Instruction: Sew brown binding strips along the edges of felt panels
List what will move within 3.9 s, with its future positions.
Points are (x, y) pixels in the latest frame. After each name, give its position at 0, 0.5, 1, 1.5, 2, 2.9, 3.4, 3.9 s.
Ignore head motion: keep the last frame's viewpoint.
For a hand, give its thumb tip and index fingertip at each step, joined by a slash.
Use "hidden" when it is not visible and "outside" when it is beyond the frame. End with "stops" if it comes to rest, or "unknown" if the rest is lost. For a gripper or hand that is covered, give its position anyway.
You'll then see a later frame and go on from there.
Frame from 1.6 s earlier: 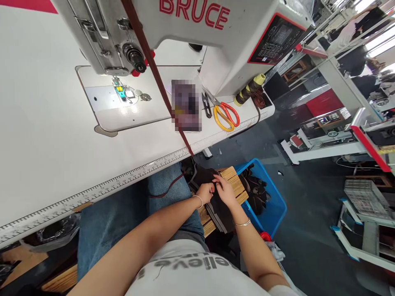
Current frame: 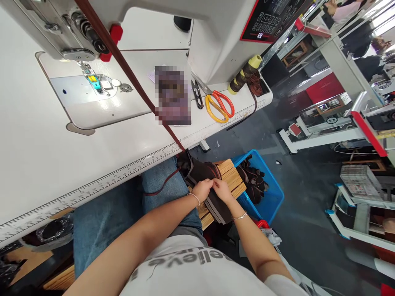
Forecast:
dark fabric tie strip: hidden hidden (219, 192) (211, 183) (213, 184) (217, 184) (221, 183) (226, 180)
left hand: (213, 188)/(212, 187) (212, 184)/(211, 183) (213, 186)/(212, 186) (213, 186)/(211, 187) (216, 190)/(213, 190) (211, 191)/(208, 188) (209, 198)/(211, 195) (200, 207)/(202, 209)
right hand: (213, 184)/(209, 185) (210, 177)/(209, 174) (223, 193)/(223, 195) (212, 181)/(210, 183) (205, 183)/(209, 188) (223, 179)/(223, 176) (225, 176)/(224, 176) (232, 170)/(232, 173)

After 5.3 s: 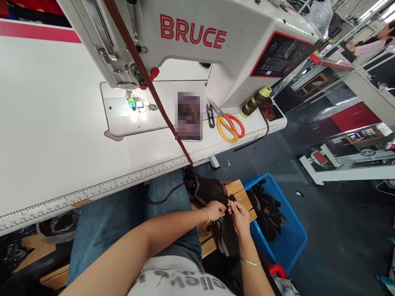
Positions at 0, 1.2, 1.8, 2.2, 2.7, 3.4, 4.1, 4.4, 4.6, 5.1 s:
dark fabric tie strip: (229, 203) (230, 210) (228, 209) (233, 208) (230, 204) (224, 201) (225, 210) (224, 209) (223, 207) (222, 206)
left hand: (229, 212)/(226, 212) (227, 216)/(223, 219) (222, 221)/(219, 223) (231, 213)/(228, 216) (229, 210)/(226, 212) (230, 211)/(224, 215) (227, 208)/(223, 210) (227, 206)/(222, 209) stops
right hand: (230, 202)/(228, 204) (232, 209)/(230, 213) (230, 204)/(231, 211) (237, 212)/(235, 219) (232, 206)/(234, 214) (226, 200)/(227, 196) (226, 213)/(223, 209) (225, 214)/(221, 210) stops

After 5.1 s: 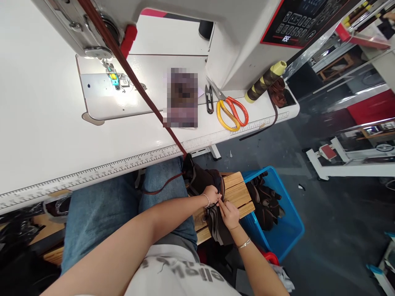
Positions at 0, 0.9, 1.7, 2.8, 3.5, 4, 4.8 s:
left hand: (223, 196)/(219, 199) (218, 208)/(220, 205) (218, 206)/(216, 207) (219, 210)/(215, 205) (218, 211)/(214, 207) (215, 211)/(211, 209) (218, 213)/(214, 210)
right hand: (221, 204)/(217, 199) (218, 205)/(218, 209) (219, 203)/(219, 207) (216, 205)/(217, 208) (220, 203)/(219, 203) (222, 196)/(222, 197) (225, 191)/(224, 188)

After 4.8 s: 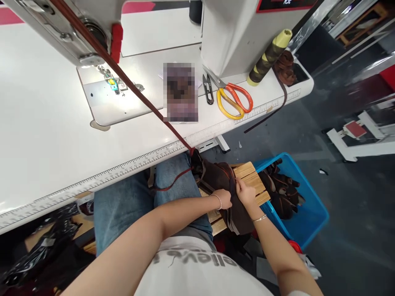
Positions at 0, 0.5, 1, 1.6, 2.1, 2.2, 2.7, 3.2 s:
stack of dark brown felt panels: (230, 195) (227, 194) (227, 193) (228, 194) (226, 194) (225, 191) (225, 196) (271, 194)
dark fabric tie strip: (234, 190) (231, 189) (231, 191) (231, 193) (229, 200) (228, 197) (229, 196) (297, 210)
left hand: (231, 205)/(227, 202) (232, 203)/(226, 199) (229, 206)/(223, 205) (228, 208)/(221, 208) (221, 214)/(215, 211) stops
right hand: (237, 182)/(235, 180) (235, 183)/(233, 181) (235, 182)/(234, 183) (235, 182)/(233, 183) (222, 207)/(234, 187) (220, 208)/(234, 188) (224, 203)/(233, 189) (290, 216)/(303, 198)

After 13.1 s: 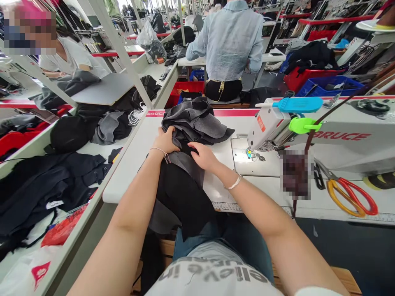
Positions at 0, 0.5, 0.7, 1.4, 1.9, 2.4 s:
bundle of grey and black felt panels: (185, 154) (185, 150) (188, 149) (190, 157) (193, 156) (191, 153)
left hand: (181, 150)/(175, 132) (174, 148)/(181, 136) (180, 146)/(186, 138) (192, 139)/(196, 136) (198, 149)/(198, 134) (192, 151)/(189, 130)
right hand: (194, 152)/(186, 146) (189, 123)/(185, 118) (193, 119)/(186, 110) (203, 152)/(200, 154) (201, 132)/(206, 141) (209, 128)/(210, 138)

